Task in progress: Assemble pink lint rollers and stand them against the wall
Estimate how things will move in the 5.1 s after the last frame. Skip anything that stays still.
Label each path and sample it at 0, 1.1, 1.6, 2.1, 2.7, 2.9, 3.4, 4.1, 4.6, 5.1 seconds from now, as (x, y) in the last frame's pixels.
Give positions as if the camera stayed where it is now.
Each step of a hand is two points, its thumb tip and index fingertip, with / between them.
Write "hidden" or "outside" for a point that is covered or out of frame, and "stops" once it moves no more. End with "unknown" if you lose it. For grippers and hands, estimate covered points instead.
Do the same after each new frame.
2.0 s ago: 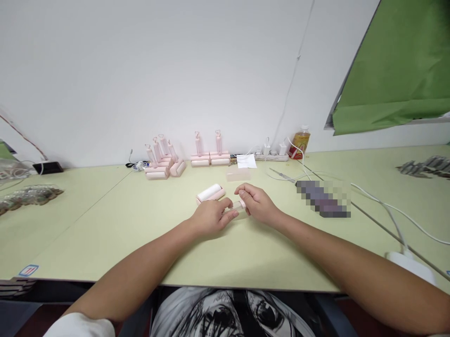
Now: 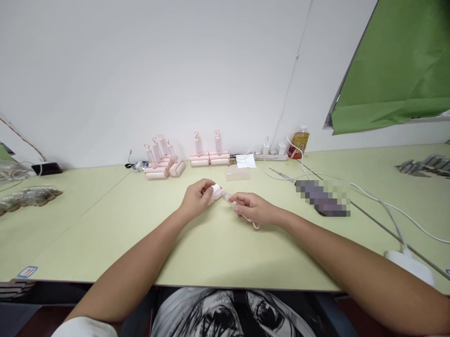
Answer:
pink lint roller head with white roll: (214, 193) (216, 192) (218, 193) (221, 197) (223, 198) (226, 198) (219, 205) (221, 204) (222, 200) (222, 198)
translucent roller cover: (238, 174) (238, 174) (238, 174) (238, 174) (238, 174) (238, 174) (239, 173) (212, 183) (213, 188) (216, 190)
left hand: (212, 188)/(215, 187) (216, 187)/(216, 190) (219, 190)/(218, 190) (224, 200)/(220, 195) (227, 202)/(224, 196) (230, 197)/(227, 191) (240, 177)/(238, 163) (210, 188)/(210, 181) (210, 192)/(213, 187) (211, 196)/(214, 188)
right hand: (233, 210)/(228, 205) (232, 207)/(230, 204) (232, 208)/(231, 206) (230, 211)/(237, 214) (230, 212)/(236, 216) (230, 209)/(230, 212) (231, 216)/(231, 218) (230, 215)/(227, 215) (230, 212)/(230, 213) (230, 210)/(228, 212)

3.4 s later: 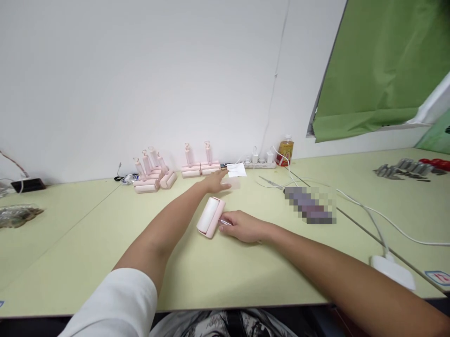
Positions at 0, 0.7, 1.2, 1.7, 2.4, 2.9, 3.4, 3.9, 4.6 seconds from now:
pink lint roller head with white roll: (210, 217) (212, 216) (213, 212) (213, 210) (217, 207) (186, 195) (160, 194) (164, 186) (165, 183)
clear roller handle with pink heart loop: (229, 224) (229, 222) (228, 218) (229, 217) (240, 229) (185, 179) (149, 179) (156, 175) hidden
translucent roller cover: (231, 183) (202, 195) (203, 201) (206, 203) (212, 201) (189, 198) (163, 197) hidden hidden
left hand: (232, 187)/(229, 172) (201, 200)/(201, 193) (200, 205)/(204, 198) (201, 209)/(205, 199) (215, 231)/(217, 204) (184, 201)/(182, 193) (160, 196)/(154, 194) (168, 187)/(161, 185) (169, 177)/(158, 176)
right hand: (222, 228)/(223, 230) (221, 228)/(218, 228) (221, 224)/(222, 226) (221, 222)/(220, 224) (220, 215)/(224, 222) (220, 213)/(216, 222) (216, 222)/(216, 227) stops

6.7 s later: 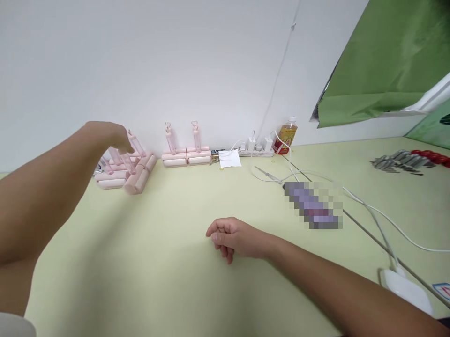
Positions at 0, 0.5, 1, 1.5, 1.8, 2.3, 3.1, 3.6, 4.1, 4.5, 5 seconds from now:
pink lint roller: (174, 158) (174, 158) (175, 162) (207, 212) (214, 209) (227, 196) (229, 203) (226, 204) (250, 181) (267, 172) (260, 176)
pink lint roller: (174, 152) (174, 152) (172, 155) (199, 201) (201, 199) (175, 202) stops
translucent roller cover: hidden hidden hidden (211, 258) (223, 257) (233, 220) (233, 235) (231, 243) (215, 232) (229, 199) (234, 195)
translucent roller cover: hidden hidden hidden hidden hidden (174, 238) (167, 246) stops
left hand: (145, 145)/(124, 143) (182, 132)/(169, 119) (168, 137)/(166, 131) (193, 168)/(194, 163) (198, 160)/(195, 167) (173, 163)/(171, 170) (226, 226)/(215, 192) (217, 223)/(213, 197) (215, 199)/(200, 177) (237, 185)/(230, 160) (229, 194)/(228, 177)
right hand: (213, 236)/(210, 240) (213, 239)/(209, 240) (211, 239)/(208, 240) (212, 226)/(216, 190) (222, 218)/(216, 205) (237, 205)/(229, 193) (228, 198)/(231, 197) (227, 202)/(230, 199) (251, 178)/(252, 182) (271, 166)/(270, 173) (261, 169)/(262, 176)

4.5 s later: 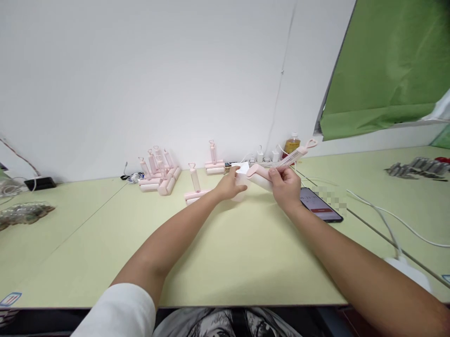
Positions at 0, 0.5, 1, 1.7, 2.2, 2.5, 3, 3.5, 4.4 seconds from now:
pink lint roller: (269, 173) (264, 178) (238, 205) (235, 215) stops
pink lint roller: (198, 195) (198, 195) (201, 194) (199, 197) (207, 192) (216, 188) (239, 178) (239, 180) (194, 181)
translucent roller cover: (193, 201) (193, 201) (202, 201) (200, 205) (191, 194) (198, 191) (196, 184) (212, 191) (205, 196)
white adhesive roll: hidden hidden hidden hidden hidden hidden (228, 182) (228, 184) (184, 180)
left hand: (247, 187)/(240, 167) (240, 196)/(239, 183) (198, 193)/(193, 185) (202, 201)/(197, 196) (203, 199)/(198, 180) (209, 200)/(200, 179) (202, 191)/(195, 175) (215, 198)/(217, 183) (196, 181)/(189, 177)
right hand: (271, 168)/(272, 174) (265, 172)/(267, 179) (240, 206)/(244, 205) (247, 216)/(235, 210) (234, 202)/(231, 190) (238, 192)/(241, 175) (260, 173)/(264, 172) (259, 175)/(262, 173) (233, 201)/(233, 185)

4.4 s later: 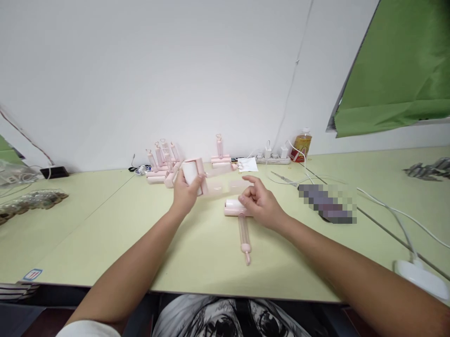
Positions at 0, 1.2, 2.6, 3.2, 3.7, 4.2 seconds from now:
pink lint roller: (200, 175) (217, 230) (217, 227) (223, 223) stops
white adhesive roll: (191, 174) (219, 215) (213, 196) (221, 201) (222, 194) (222, 196)
left hand: (202, 176)/(195, 171) (222, 230)/(223, 221) (220, 199)/(218, 194) (225, 210)/(223, 186) (219, 192)/(207, 184) (218, 194)/(208, 184)
right hand: (239, 197)/(239, 181) (228, 222)/(232, 210) (221, 228)/(219, 231) (236, 203)/(233, 194) stops

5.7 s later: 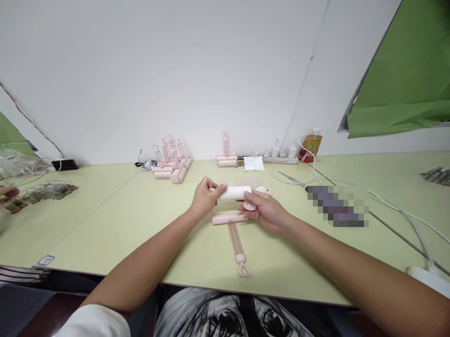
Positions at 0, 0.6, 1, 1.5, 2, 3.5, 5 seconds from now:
pink lint roller: (230, 219) (230, 219) (230, 219) (230, 219) (230, 219) (230, 219) (225, 211)
white adhesive roll: (234, 193) (242, 187) (235, 186) (242, 186) (244, 184) (194, 179) (195, 179)
round pink end cap: (249, 205) (235, 203) (227, 202) (219, 201) (222, 204) (223, 204) hidden
round pink end cap: (217, 193) (220, 192) hidden hidden hidden (212, 204) hidden
left hand: (226, 185)/(211, 188) (231, 192)/(226, 191) (243, 205)/(247, 203) (223, 199)/(210, 206) (218, 203)/(222, 204) (198, 178)/(193, 179) (230, 208)/(237, 209)
right hand: (243, 193)/(241, 194) (255, 184)/(252, 185) (247, 188)/(239, 189) (254, 186)/(249, 186) (255, 183)/(250, 185) (242, 203)/(235, 201) (235, 223)/(246, 223)

